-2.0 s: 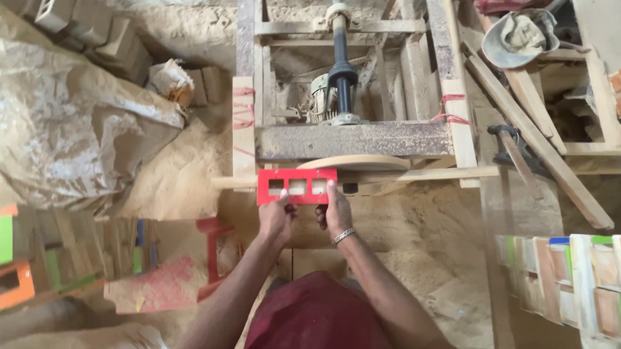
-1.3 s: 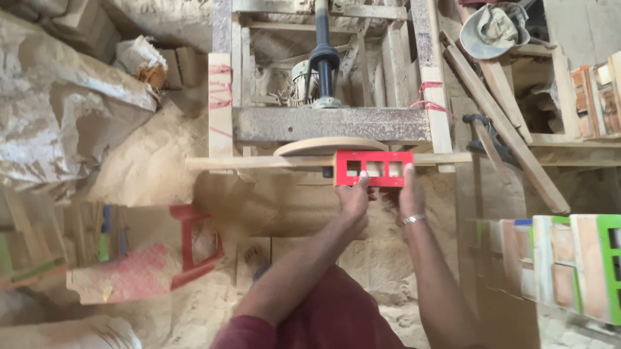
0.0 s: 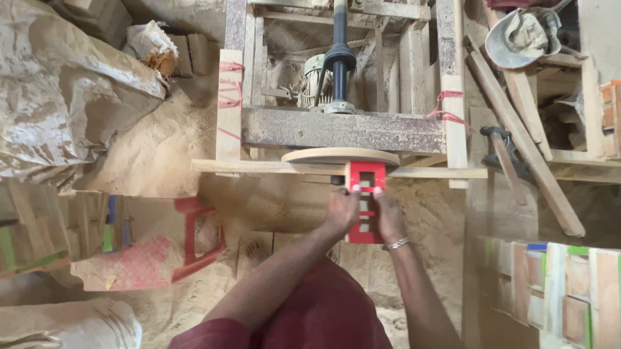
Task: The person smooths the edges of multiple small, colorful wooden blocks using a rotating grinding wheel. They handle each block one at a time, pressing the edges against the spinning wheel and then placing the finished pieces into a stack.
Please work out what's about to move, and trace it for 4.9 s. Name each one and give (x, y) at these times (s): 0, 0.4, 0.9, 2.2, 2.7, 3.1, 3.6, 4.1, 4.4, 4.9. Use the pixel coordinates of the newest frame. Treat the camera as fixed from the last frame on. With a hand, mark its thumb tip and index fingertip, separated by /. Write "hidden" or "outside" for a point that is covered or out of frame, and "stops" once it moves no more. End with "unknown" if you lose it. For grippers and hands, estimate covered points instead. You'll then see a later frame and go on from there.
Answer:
red wooden block with three windows: (366, 203) (369, 238) (291, 179) (353, 234) (320, 204) (376, 202) (353, 229) (339, 202) (330, 210) (317, 218)
left hand: (358, 190)/(357, 201) (358, 225)/(361, 216) (279, 186)/(274, 175) (346, 231)/(349, 223) (310, 190)/(315, 199) (369, 187)/(365, 198) (334, 218)/(336, 207) (322, 188)/(331, 189) (319, 192)/(326, 198) (307, 232)/(312, 233)
right hand: (379, 190)/(368, 198) (380, 222)/(377, 220) (327, 178)/(313, 197) (369, 215)/(370, 211) (331, 184)/(327, 198) (389, 184)/(379, 189) (393, 215)/(378, 212) (373, 198)/(356, 204) (362, 230)/(332, 232) (346, 193)/(337, 196)

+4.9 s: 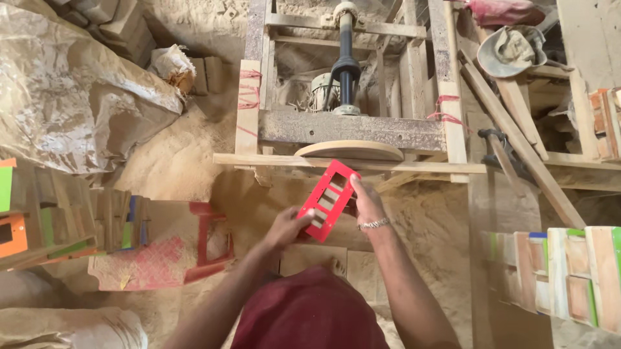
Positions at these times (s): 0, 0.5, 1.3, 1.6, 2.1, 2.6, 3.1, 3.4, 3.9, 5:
red wooden block with three windows: (327, 201) (324, 196) (357, 184) (348, 195) (332, 220) (333, 199) (326, 195) (389, 240) outside hidden
green wooden block with three windows: (5, 188) (5, 188) (5, 188) (5, 188) (5, 188) (5, 188) (5, 188) hidden hidden outside
left hand: (318, 211)/(323, 215) (300, 195)/(307, 199) (332, 178)/(348, 175) (330, 178)/(340, 180) (338, 203)/(338, 197) (314, 205)/(329, 214) (301, 194)/(308, 202) (359, 250)/(359, 243) (479, 311)/(472, 299) (66, 193)/(19, 187)
right hand: (355, 178)/(346, 181) (351, 173)/(347, 175) (381, 172)/(373, 179) (375, 189)/(365, 194) (355, 192)/(341, 192) (350, 169)/(343, 178) (358, 185)/(344, 187) (365, 275)/(407, 245) (613, 285)/outside (326, 242)/(327, 223)

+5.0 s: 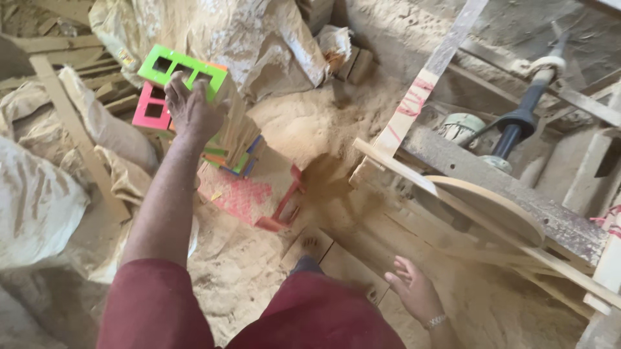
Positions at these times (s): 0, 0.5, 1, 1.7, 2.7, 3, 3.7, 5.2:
green wooden block with three windows: (182, 73) (297, 161) (432, 286) (420, 202) (478, 320) (429, 256) (472, 275) (477, 241)
left hand: (226, 105)/(202, 83) (330, 208)/(313, 183) (393, 277)/(395, 274) (403, 201)/(404, 197) (429, 291)/(439, 274) (424, 243)/(423, 247) (464, 257)/(458, 264) (461, 242)/(447, 236)
right hand: (389, 275)/(398, 258) (376, 282)/(381, 265) (451, 319)/(442, 296) (455, 220)/(426, 227) (490, 324)/(496, 322) (441, 249)/(430, 262) (488, 268)/(465, 270) (518, 264)/(495, 272)

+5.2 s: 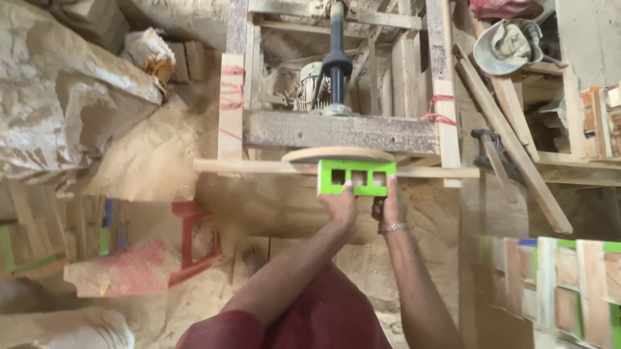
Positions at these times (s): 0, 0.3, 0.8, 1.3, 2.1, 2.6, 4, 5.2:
green wooden block with three windows: (357, 178) (387, 201) (323, 212) (349, 208) (342, 218) (334, 204) (306, 202) (328, 212)
left hand: (349, 184)/(339, 185) (365, 210)/(364, 206) (312, 205)/(317, 204) (340, 199)/(339, 206) (323, 212)/(328, 204) (315, 186)/(320, 188) (281, 196)/(287, 203) (319, 189)/(327, 194)
right hand: (394, 176)/(384, 193) (420, 206)/(406, 204) (332, 200)/(324, 197) (360, 194)/(348, 203) (378, 214)/(363, 214) (365, 214)/(348, 219) (338, 190)/(328, 187) (354, 232)/(335, 234)

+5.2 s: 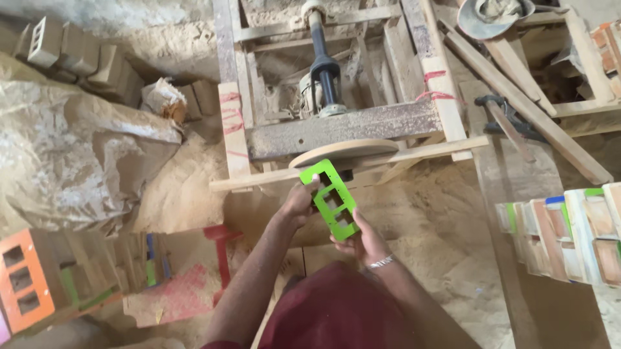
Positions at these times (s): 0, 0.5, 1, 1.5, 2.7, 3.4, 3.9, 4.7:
green wooden block with three windows: (331, 200) (325, 205) (307, 203) (347, 210) (344, 158) (400, 190) outside hidden
left hand: (316, 178)/(326, 183) (315, 217)/(325, 220) (283, 208)/(290, 210) (330, 246)/(330, 232) (334, 161)/(339, 160) (360, 208)/(377, 204) outside (375, 245)/(369, 219)
right hand: (359, 213)/(344, 220) (344, 174)/(338, 179) (331, 176)/(325, 188) (382, 218)/(361, 206) (374, 150)/(363, 157) (447, 210)/(432, 200) outside (441, 262)/(445, 242)

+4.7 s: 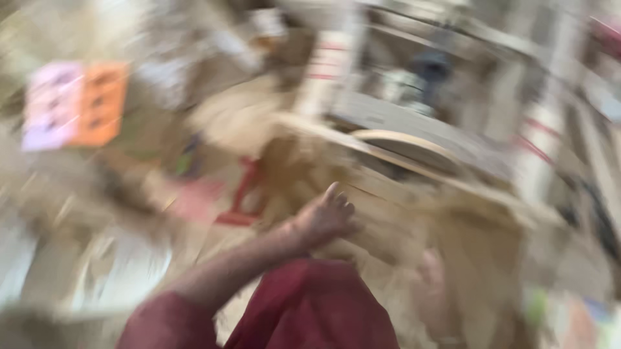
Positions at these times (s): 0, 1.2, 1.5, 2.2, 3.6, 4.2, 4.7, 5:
orange wooden block with three windows: (100, 104) (321, 204) (340, 204) (319, 152) (328, 177) (368, 211) (310, 155) (315, 149)
left hand: (355, 240)/(357, 213) (311, 204)/(318, 215) (322, 210)/(326, 214) (317, 165)/(315, 165) (330, 176)/(332, 190) (379, 196)/(383, 188) (309, 163)/(305, 153) (312, 161)/(308, 152)
right hand: (419, 278)/(430, 260) (338, 225)/(340, 207) (376, 217)/(366, 208) (362, 157)/(342, 169) (350, 166)/(342, 175) (396, 191)/(390, 199) (357, 161)/(342, 178) (359, 156)/(349, 175)

